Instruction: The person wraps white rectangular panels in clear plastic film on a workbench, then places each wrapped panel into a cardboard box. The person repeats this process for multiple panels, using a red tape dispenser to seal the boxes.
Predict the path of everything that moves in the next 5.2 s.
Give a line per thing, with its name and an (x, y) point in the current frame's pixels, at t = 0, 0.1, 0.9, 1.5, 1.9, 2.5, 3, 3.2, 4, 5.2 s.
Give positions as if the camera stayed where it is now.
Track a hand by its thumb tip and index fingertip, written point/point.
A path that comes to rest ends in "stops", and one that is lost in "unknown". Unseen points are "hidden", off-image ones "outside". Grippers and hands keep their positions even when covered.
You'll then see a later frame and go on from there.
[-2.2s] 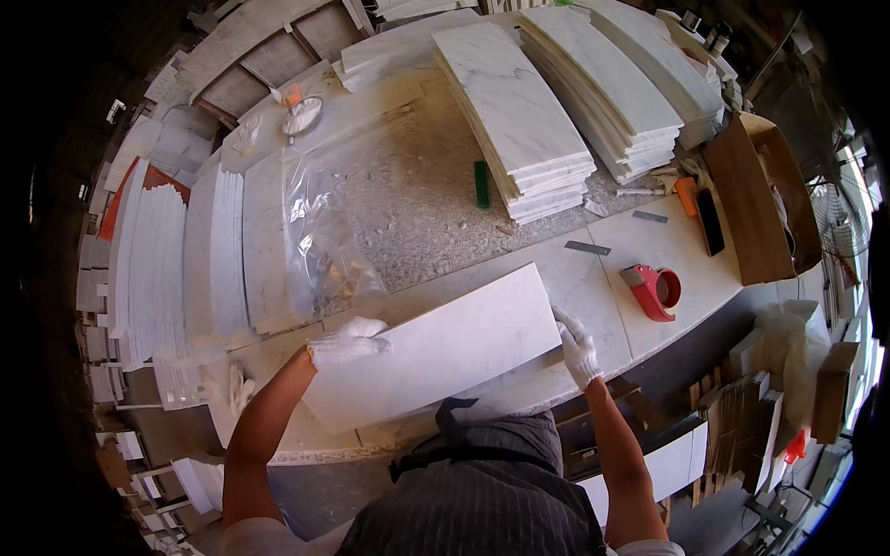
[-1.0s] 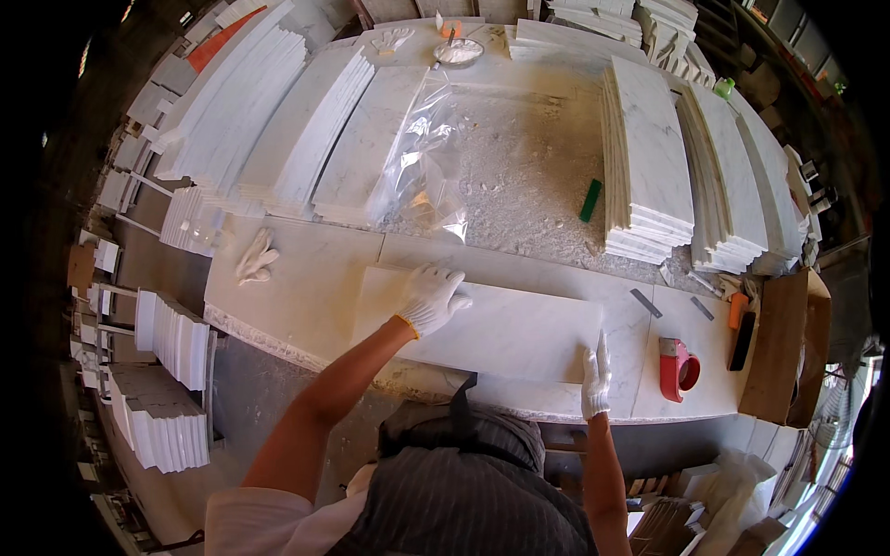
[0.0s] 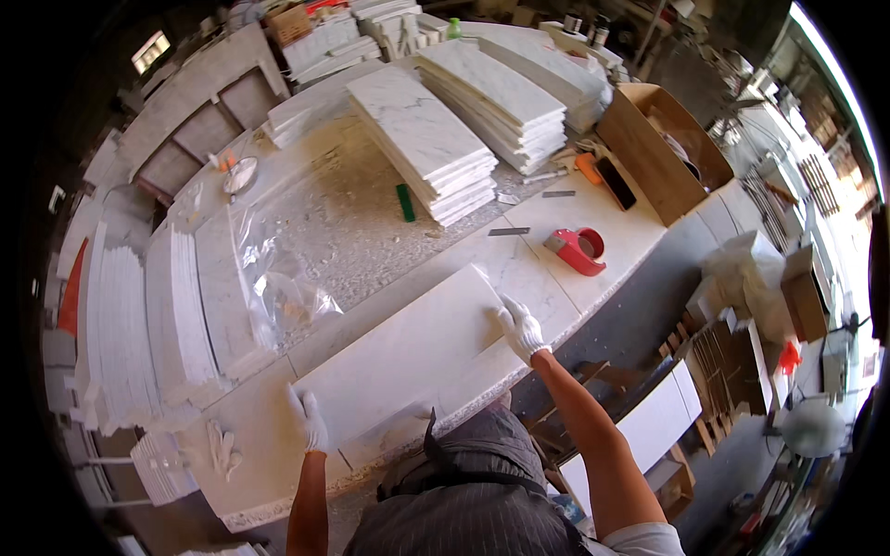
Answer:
plastic-wrapped bundle of white marble panels: (403, 356) (436, 362) (362, 366) stops
long white cardboard box: (644, 432) (644, 432) (635, 438) (648, 443) (688, 448) (503, 487) (370, 430) (350, 418) (354, 381) (316, 362)
left hand: (305, 398)/(285, 387) (300, 396)/(282, 385) (529, 438)/(537, 415) (576, 474)/(564, 445) (614, 464)/(599, 453) (334, 497)/(326, 478) (361, 501)/(336, 472) (394, 472)/(369, 448) (361, 426)/(352, 437) (352, 391)/(333, 369)
right hand: (500, 314)/(505, 297) (505, 340)/(518, 318) (599, 490)/(610, 498) (586, 495)/(593, 494) (628, 495)/(656, 488) (568, 423)/(555, 413) (487, 404)/(467, 396) (473, 406)/(450, 397) (453, 390)/(443, 378) (376, 382)/(344, 357)

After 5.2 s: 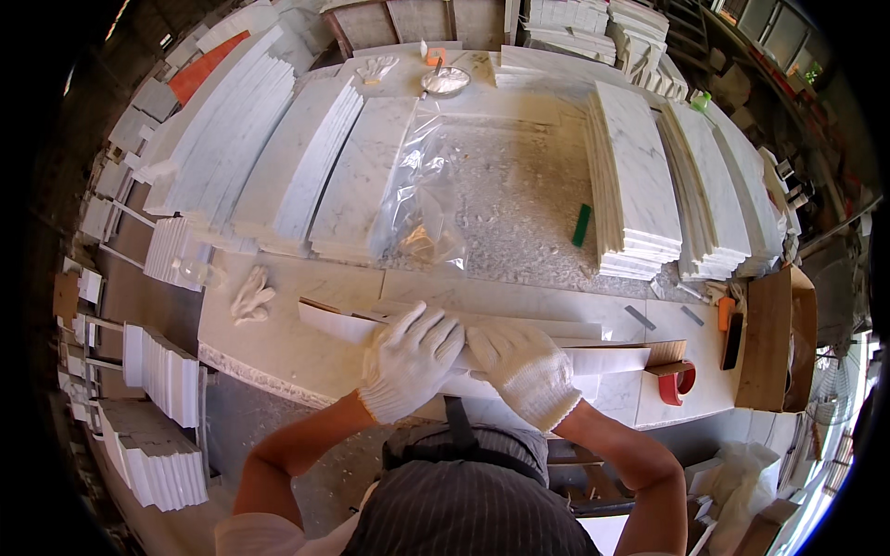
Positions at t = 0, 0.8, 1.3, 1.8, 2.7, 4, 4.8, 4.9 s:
long white cardboard box: (480, 350) (493, 347) (515, 340) (502, 339) (494, 300) (502, 321) (498, 326) (496, 328)
left hand: (450, 363)/(452, 335) (409, 348)/(413, 311) (459, 350)/(456, 321) (462, 354)/(463, 314) (459, 318)/(488, 299) (431, 328)/(420, 310) (433, 326)/(427, 297) (432, 326)/(427, 297)
right hand: (481, 375)/(475, 337) (485, 372)/(486, 341) (604, 377)/(632, 329) (597, 373)/(618, 344) (613, 343)/(618, 319) (607, 352)/(614, 282) (654, 358)/(656, 325) (654, 362)/(657, 328)

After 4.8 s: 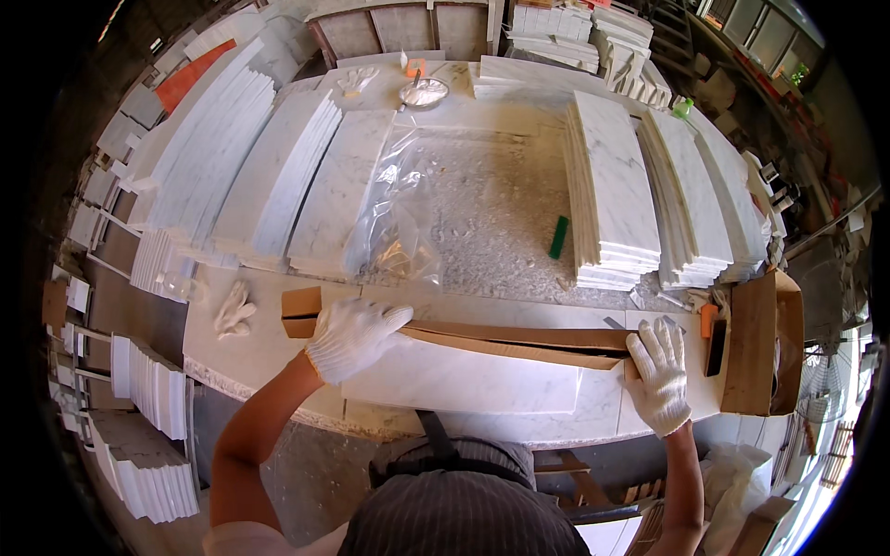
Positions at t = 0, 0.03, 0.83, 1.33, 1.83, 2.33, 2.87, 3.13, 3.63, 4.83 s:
plastic-wrapped bundle of white marble panels: (462, 378) (462, 378) (462, 378) (462, 378) (454, 370) (453, 398) (458, 405) (462, 399) (451, 386) (480, 363)
long white cardboard box: (473, 341) (471, 342) (441, 243) (414, 202) stops
left hand: (405, 343)/(399, 315) (405, 343)/(399, 315) (347, 264)/(355, 235) (381, 305)/(371, 287) (391, 308)/(378, 316) (372, 372)/(368, 373) (368, 452)/(379, 446) (370, 447)/(385, 448) (344, 414)/(362, 423) (373, 342)/(371, 334)
right hand: (631, 369)/(632, 337) (630, 373)/(633, 340) (613, 340)/(638, 302) (577, 382)/(599, 364) (570, 364)/(576, 373) (563, 347)/(573, 352) (552, 343)/(563, 340) (553, 346)/(561, 336) (549, 343)/(538, 347) (601, 373)/(583, 392)

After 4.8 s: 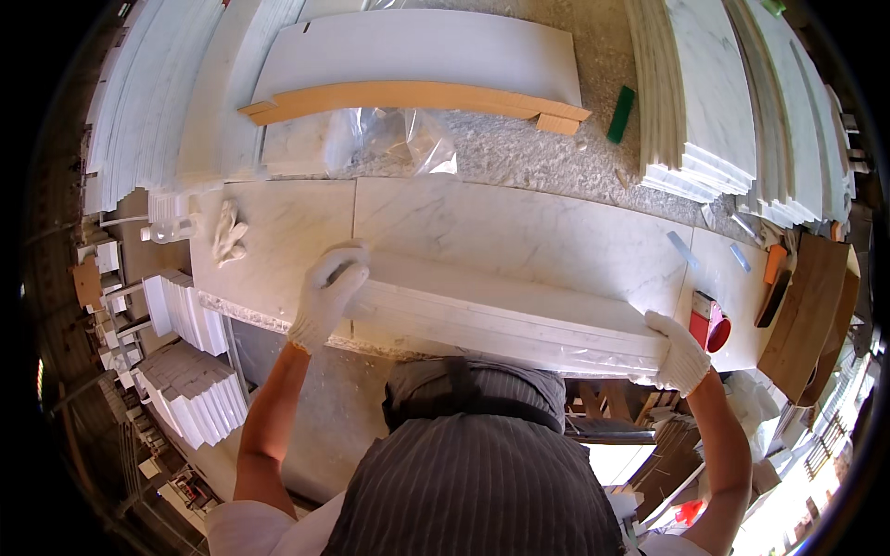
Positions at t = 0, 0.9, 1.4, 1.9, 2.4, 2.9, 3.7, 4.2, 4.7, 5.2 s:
plastic-wrapped bundle of white marble panels: (498, 317) (490, 324) (471, 311) (484, 326) (499, 321) (506, 333) (496, 321) (496, 321) (496, 321) (487, 321)
long white cardboard box: (420, 65) (420, 65) (420, 65) (420, 65) (420, 65) (420, 65) (473, 71) (519, 30) outside (559, 202)
left hand: (362, 268)/(362, 253) (359, 258)/(362, 237) (430, 379)/(441, 368) (427, 336)/(428, 284) (440, 330)/(447, 264) (434, 322)/(440, 246) (452, 82)/(458, 69) (438, 174)/(480, 149) (427, 243)/(473, 260) (305, 318)/(273, 265)
right hand: (654, 310)/(627, 325) (623, 343)/(673, 298) (589, 353)/(612, 309) (584, 353)/(612, 310) (596, 362)/(645, 310) (603, 356)/(640, 300) (645, 255)/(573, 200) (809, 343)/(717, 166) (813, 329)/(799, 256) (746, 379)/(749, 334)

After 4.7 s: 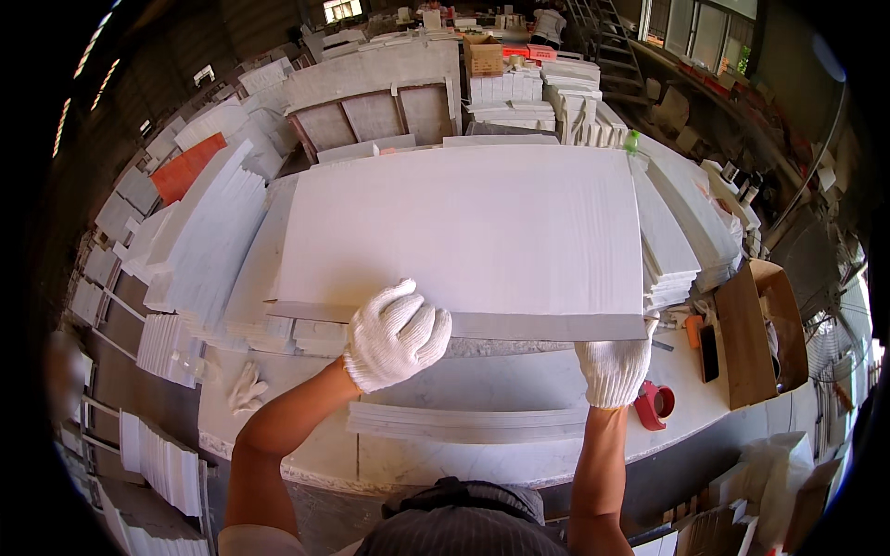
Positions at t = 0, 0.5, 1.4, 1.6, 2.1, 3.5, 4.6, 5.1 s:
plastic-wrapped bundle of white marble panels: (473, 421) (459, 423) (433, 426) (444, 427) (469, 411) stops
long white cardboard box: (462, 239) (494, 345) (472, 430) (479, 439) (477, 431) (467, 422) (478, 423) (476, 420)
left hand: (430, 329)/(447, 319) (345, 409)/(335, 368) (336, 410)/(343, 402) (334, 408)/(341, 401) (326, 411)/(335, 405) (335, 397)/(331, 383) (369, 404)/(365, 400) (439, 419)/(427, 416)
right hand: (650, 313)/(621, 291) (655, 383)/(652, 365) (615, 415)/(606, 404) (631, 420)/(621, 408) (659, 400)/(642, 388) (616, 407)/(615, 393) (593, 407)/(593, 400) (599, 432)/(594, 406)

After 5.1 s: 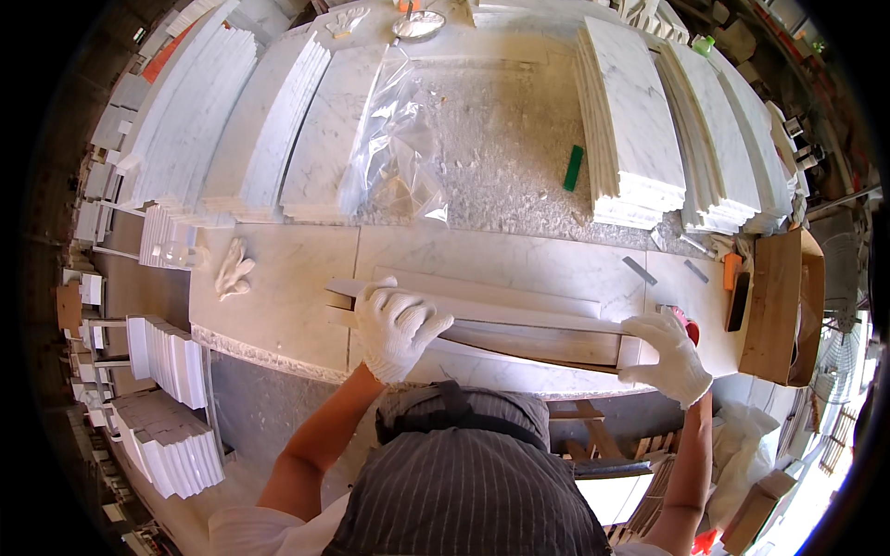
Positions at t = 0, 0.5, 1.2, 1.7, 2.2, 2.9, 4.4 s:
long white cardboard box: (489, 322) (489, 319) (491, 324) (495, 323) (487, 325) (469, 334) (469, 320)
red tape dispenser: (683, 327) (683, 327) (683, 327) (683, 327) (676, 330) (436, 343) (361, 326)
left hand: (444, 316)/(430, 313) (465, 292)/(459, 266) (357, 267)/(345, 246) (427, 300)/(424, 264) (430, 301)/(425, 267) (432, 301)/(427, 265) (353, 289)/(362, 291)
right hand: (628, 365)/(630, 332) (502, 356)/(541, 298) (592, 378)/(614, 315) (590, 372)/(616, 316) (662, 352)/(682, 337) (485, 380)/(482, 353) (439, 358)/(449, 328)

